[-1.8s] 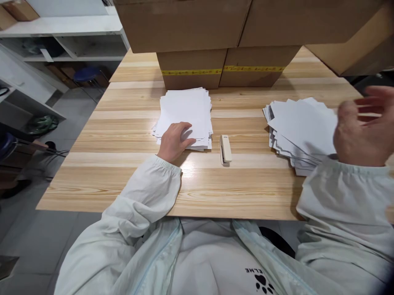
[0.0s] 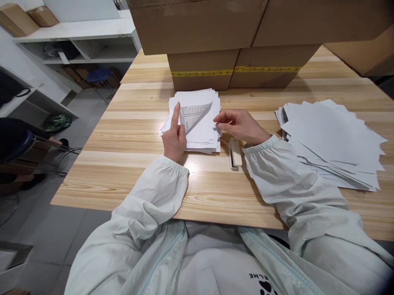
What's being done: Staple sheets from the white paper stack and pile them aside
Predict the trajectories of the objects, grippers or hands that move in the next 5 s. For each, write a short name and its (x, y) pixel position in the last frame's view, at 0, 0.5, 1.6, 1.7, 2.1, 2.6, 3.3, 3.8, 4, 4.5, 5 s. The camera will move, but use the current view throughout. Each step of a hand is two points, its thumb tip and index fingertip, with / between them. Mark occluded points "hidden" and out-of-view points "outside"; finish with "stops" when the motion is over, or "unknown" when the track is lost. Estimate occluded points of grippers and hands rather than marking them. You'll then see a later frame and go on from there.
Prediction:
left hand: (181, 127)/(178, 106) (193, 133)/(197, 130) (197, 135)/(197, 130) (198, 135)/(197, 130) (197, 135)/(196, 130) (197, 134)/(197, 130) (198, 135)/(197, 130) (199, 136)/(197, 130) (187, 132)/(196, 127) (189, 132)/(194, 126) (199, 136)/(197, 128)
right hand: (216, 127)/(215, 125) (212, 138)/(210, 130) (209, 132)/(209, 132) (209, 132)/(208, 132) (209, 132)/(209, 132) (209, 132)/(208, 132) (208, 131)/(209, 132) (209, 140)/(208, 132) (209, 138)/(208, 132) (209, 140)/(207, 132) (208, 134)/(208, 133)

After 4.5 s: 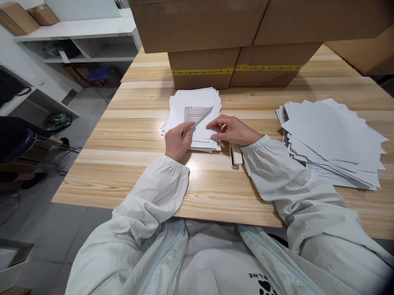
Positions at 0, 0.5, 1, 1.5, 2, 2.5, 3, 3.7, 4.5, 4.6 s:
set of white paper sheets: (194, 115) (194, 115) (193, 115) (211, 116) (215, 160) (210, 149) (216, 155) (218, 157) (291, 147) (302, 146)
left hand: (189, 131)/(194, 124) (199, 135)/(198, 127) (186, 126)/(188, 129) (212, 152)/(219, 146) (200, 138)/(193, 130) (193, 134)/(184, 125) (200, 139)/(184, 126) (198, 140)/(189, 130) (210, 143)/(210, 137) (209, 141)/(213, 137)
right hand: (210, 139)/(207, 131) (208, 132)/(208, 132) (211, 128)/(215, 120) (219, 113)/(221, 114) (232, 163)/(226, 140) (251, 169)/(237, 134) (236, 162)/(244, 134) (237, 160)/(242, 135) unknown

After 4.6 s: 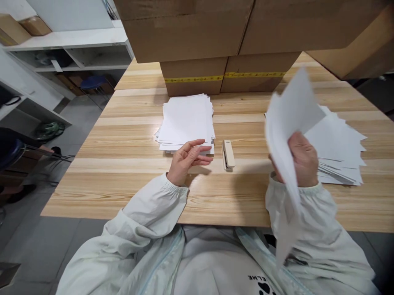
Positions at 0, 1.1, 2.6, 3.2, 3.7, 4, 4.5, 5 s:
set of white paper sheets: (288, 147) (222, 162) (230, 171) (239, 223) (257, 211) (259, 211) (259, 206) (258, 213)
left hand: (201, 146)/(206, 142) (191, 141)/(199, 137) (216, 173)/(214, 163) (221, 197)/(204, 166) (233, 203)/(241, 204) (233, 202)/(240, 202) (233, 194)/(242, 194) (231, 193)/(238, 191)

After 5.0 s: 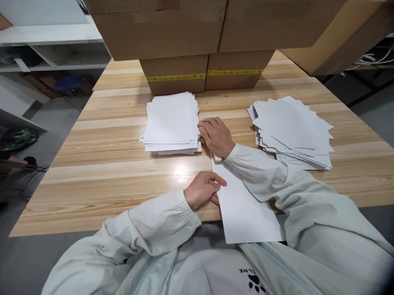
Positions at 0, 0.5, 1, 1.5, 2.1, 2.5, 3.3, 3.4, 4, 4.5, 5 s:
set of white paper sheets: (245, 205) (246, 205) (237, 184) (262, 155) (288, 126) stops
set of white paper sheets: (171, 120) (171, 120) (171, 120) (171, 120) (171, 120) (171, 120) (170, 119) (170, 118) (171, 119) (169, 120) (194, 125)
left hand: (219, 189)/(226, 186) (221, 189)/(224, 185) (200, 196)/(211, 203) (184, 144)/(183, 133) (181, 143)/(180, 130) (180, 144)/(181, 131) (169, 131)/(171, 132) (168, 132)/(170, 127) (177, 136)/(181, 133) (179, 143)/(185, 142) (142, 132)/(142, 125)
right hand: (201, 127)/(197, 128) (200, 130)/(196, 121) (254, 187)/(245, 175) unknown

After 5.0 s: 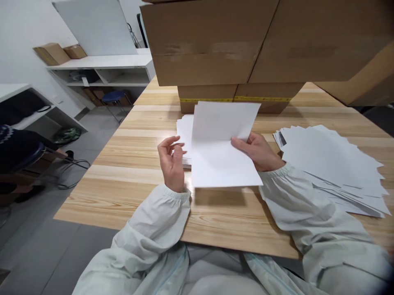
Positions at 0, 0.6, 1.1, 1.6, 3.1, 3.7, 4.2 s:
set of white paper sheets: (223, 145) (234, 192) (233, 190) (234, 188) (235, 187) (235, 188) (229, 185)
left hand: (181, 147)/(179, 140) (200, 153)/(211, 155) unknown
right hand: (229, 140)/(226, 140) (243, 181)/(240, 170) (243, 179)/(246, 161) (245, 178)/(252, 154) (246, 177)/(257, 152) (247, 176)/(257, 152) (246, 182)/(250, 162)

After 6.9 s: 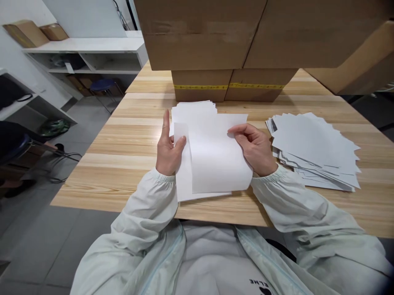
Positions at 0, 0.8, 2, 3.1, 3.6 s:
set of white paper sheets: (212, 157) (211, 165) (213, 158) (261, 203) (266, 209)
left hand: (188, 135)/(176, 114) (194, 141)/(197, 146) (196, 147)/(195, 152) (251, 201)/(238, 192) (246, 213)/(243, 197)
right hand: (234, 135)/(229, 134) (224, 145)/(223, 143) (236, 144)/(256, 114) (259, 199)/(275, 197) (253, 200)/(256, 196)

